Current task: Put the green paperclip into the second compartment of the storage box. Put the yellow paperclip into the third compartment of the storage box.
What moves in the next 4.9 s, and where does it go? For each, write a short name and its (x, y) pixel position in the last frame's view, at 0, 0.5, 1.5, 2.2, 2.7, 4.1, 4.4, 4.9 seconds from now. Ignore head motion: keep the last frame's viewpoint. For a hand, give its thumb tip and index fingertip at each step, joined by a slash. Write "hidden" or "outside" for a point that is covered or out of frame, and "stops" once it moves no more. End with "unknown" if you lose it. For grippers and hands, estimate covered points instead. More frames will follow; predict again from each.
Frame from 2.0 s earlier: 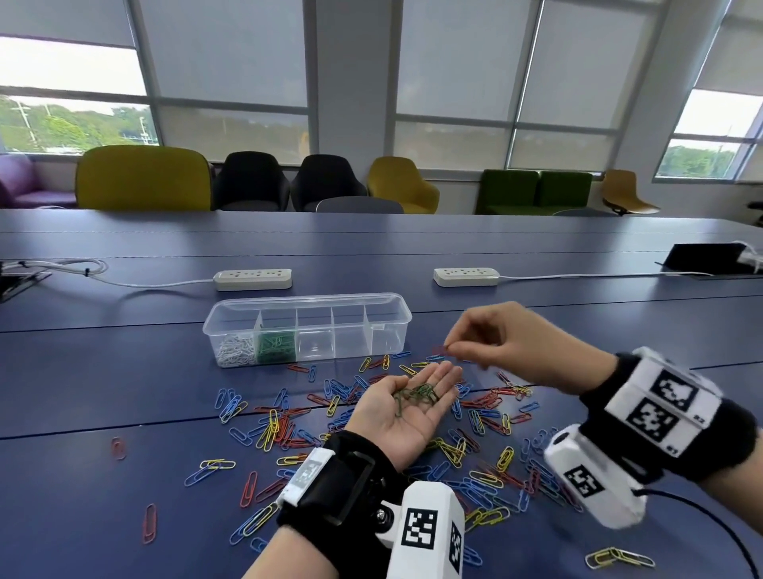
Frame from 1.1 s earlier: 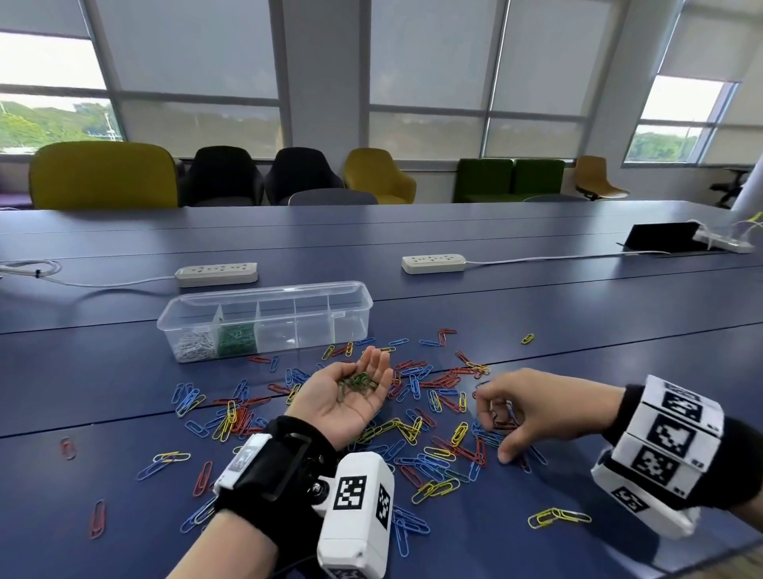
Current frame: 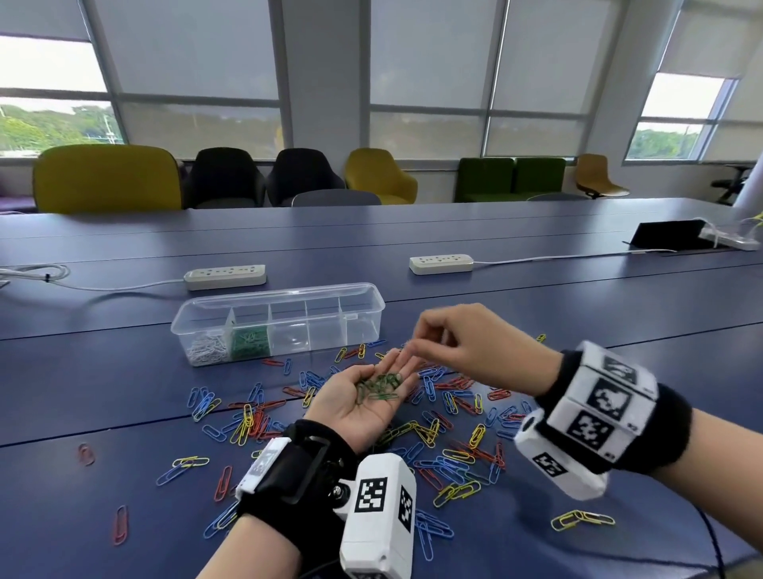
bunch of green paperclips: (380, 386) (365, 381) (286, 341) (249, 340) (249, 340) hidden hidden hidden
left hand: (382, 365)/(410, 352) (373, 363)/(395, 347) (290, 320)/(281, 313) (250, 278)/(266, 290) (258, 275)/(265, 282) (328, 393)/(319, 364) (263, 382)/(274, 367) (193, 543)/(183, 502)
right hand: (401, 350)/(414, 356) (469, 482)/(475, 476) (338, 337)/(339, 264) (326, 331)/(347, 280) (326, 328)/(347, 279) (415, 365)/(418, 349) (464, 392)/(474, 402) (482, 477)/(505, 499)

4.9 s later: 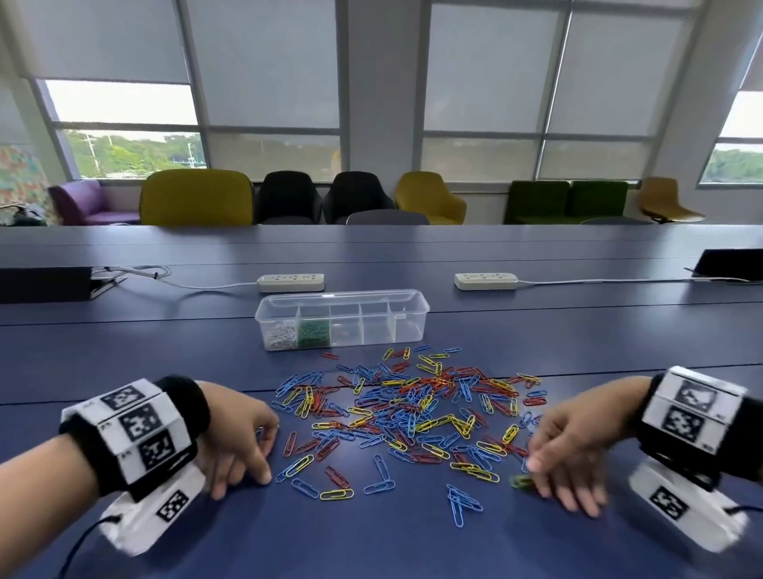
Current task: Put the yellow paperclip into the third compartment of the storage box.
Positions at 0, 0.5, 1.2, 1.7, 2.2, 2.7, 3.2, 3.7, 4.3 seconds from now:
bunch of yellow paperclips: hidden hidden hidden hidden hidden (347, 362) (336, 368) (274, 346) (298, 356)
left hand: (267, 486)/(259, 455) (375, 506)/(380, 475) (342, 505)/(358, 485) (335, 423)/(346, 439) (348, 461)/(344, 451) (365, 352)/(366, 353) (352, 353)/(363, 344) (296, 336)/(293, 327) (306, 341)/(321, 327)
right hand: (512, 464)/(533, 487) (468, 472)/(459, 444) (467, 423)/(472, 417) (429, 430)/(442, 426) (430, 423)/(439, 421) (405, 355)/(418, 360) (342, 357)/(338, 350) (407, 572)/outside (392, 439)/(398, 432)

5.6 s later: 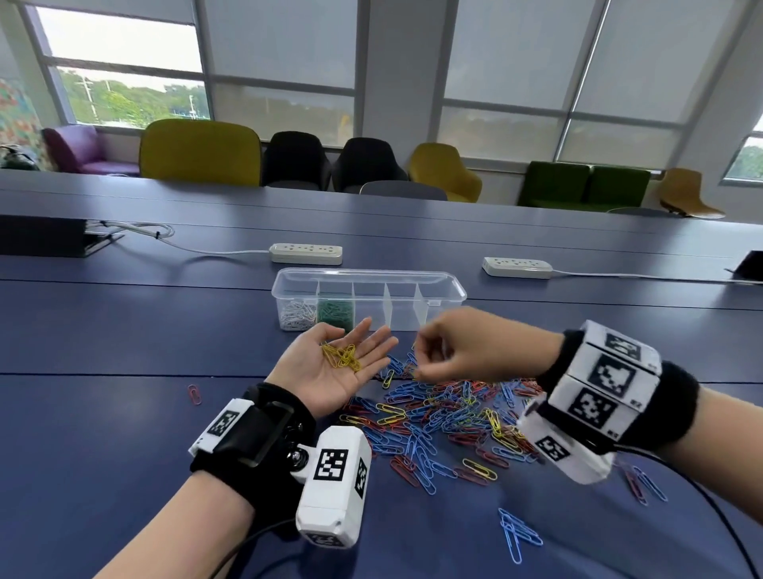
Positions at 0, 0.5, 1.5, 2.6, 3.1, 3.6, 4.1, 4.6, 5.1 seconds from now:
bunch of yellow paperclips: (341, 356) (312, 363) (307, 351) hidden hidden (305, 320) (275, 329) hidden hidden
left hand: (354, 334)/(381, 325) (321, 320)/(302, 332) (314, 321)/(337, 314) (295, 261)/(275, 291) (320, 376)/(299, 371) (318, 320)/(309, 321) (300, 319)/(292, 319) (327, 383)/(311, 397) (297, 421)/(287, 413)
right hand: (410, 370)/(419, 371) (377, 412)/(380, 394) (375, 363)/(380, 367) (366, 367)/(379, 359) (442, 351)/(438, 352) (386, 387)/(382, 378) (374, 362)/(389, 370) (391, 334)/(381, 348) (381, 384)/(381, 374)

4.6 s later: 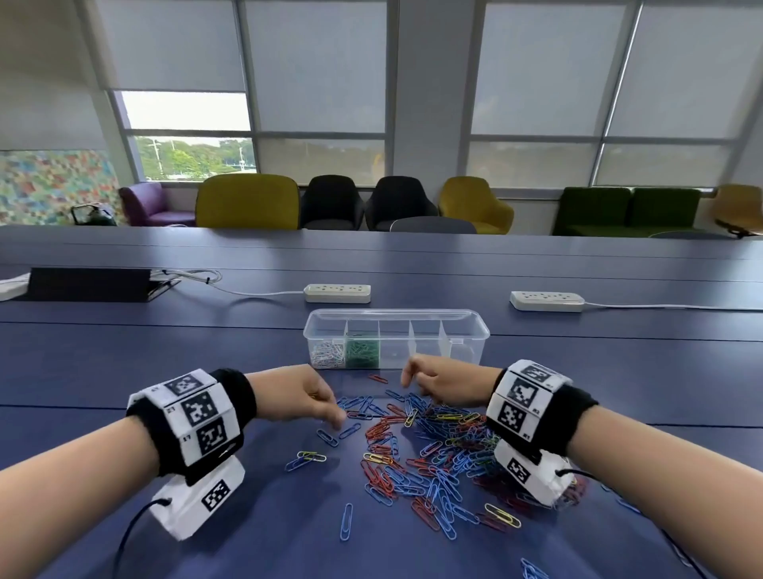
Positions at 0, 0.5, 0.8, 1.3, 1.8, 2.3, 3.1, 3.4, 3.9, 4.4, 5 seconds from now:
bunch of yellow paperclips: hidden hidden hidden (378, 383) (398, 395) (387, 394) (404, 399) (388, 393) (388, 411) (383, 412) (407, 410)
left hand: (350, 421)/(335, 434) (323, 458)/(313, 449) (339, 373)/(322, 379) (388, 359)/(386, 355) (400, 369)/(419, 357) (390, 370)/(396, 360) (406, 372)/(427, 363) (390, 369)/(404, 354) (391, 368)/(373, 380) (390, 373)/(373, 387) (413, 381)/(425, 379)
right hand: (412, 373)/(403, 387) (403, 422)/(405, 412) (404, 419)/(413, 412) (440, 379)/(455, 384) (391, 355)/(393, 359) (450, 408)/(455, 410) (421, 372)/(422, 372) (432, 382)/(436, 382) (463, 413)/(456, 411) (495, 520)/(492, 500) (411, 399)/(412, 392)

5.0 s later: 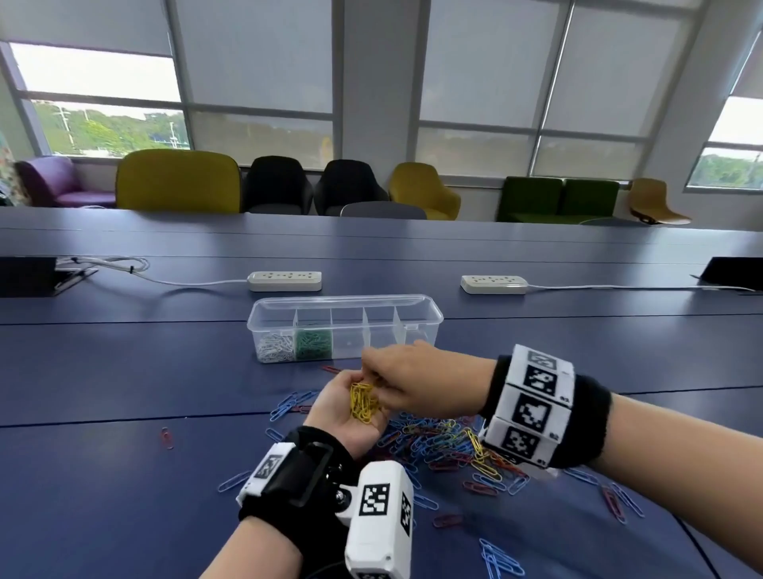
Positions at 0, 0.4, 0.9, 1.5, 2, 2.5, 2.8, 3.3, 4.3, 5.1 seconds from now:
bunch of yellow paperclips: (364, 401) (359, 396) (353, 404) (353, 317) (358, 344) stops
left hand: (369, 370)/(381, 368) (365, 366)/(373, 356) (348, 344)/(327, 361) (355, 286)/(365, 294) (368, 287)/(370, 292) (398, 357)/(385, 363) (401, 360)/(390, 356) (412, 346)/(423, 350) (444, 386)/(426, 390) (405, 306)/(391, 308)
right hand: (367, 390)/(369, 382) (389, 323)/(393, 280) (396, 353)/(397, 292) (399, 355)/(402, 294) (395, 349)/(399, 293) (425, 359)/(408, 359) (426, 366)/(425, 364) (464, 340)/(449, 333) (459, 393)/(469, 383) (457, 385)/(465, 390)

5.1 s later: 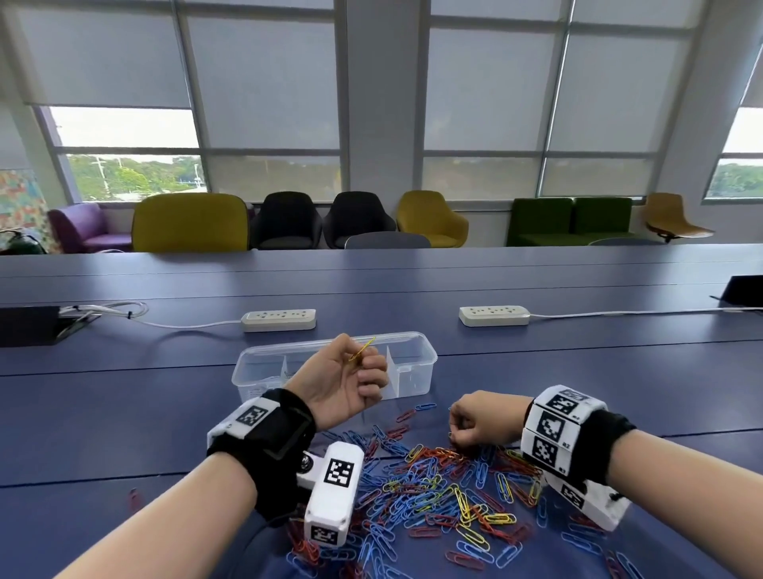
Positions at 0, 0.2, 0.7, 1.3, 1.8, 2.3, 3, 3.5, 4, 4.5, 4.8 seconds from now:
small bunch of yellow paperclips: (360, 351) (354, 360) hidden hidden hidden hidden hidden hidden hidden (359, 410) (348, 414)
left hand: (376, 355)/(365, 356) (370, 358)/(359, 363) (373, 376)/(361, 377) (330, 485)/(318, 490) (312, 516)/(309, 498) (313, 466)/(293, 474) (391, 393)/(392, 401) (427, 445)/(410, 435) (405, 397)/(392, 401) (375, 397)/(367, 402) (372, 398)/(359, 405)
right hand: (447, 433)/(457, 437) (457, 404)/(464, 407) (449, 442)/(461, 438) (438, 412)/(451, 422) (460, 472)/(466, 461) (457, 467)/(459, 457) (465, 400)/(473, 399) (441, 422)/(442, 431) (431, 439)/(449, 441) (434, 454)/(450, 461) (439, 446)/(461, 455)

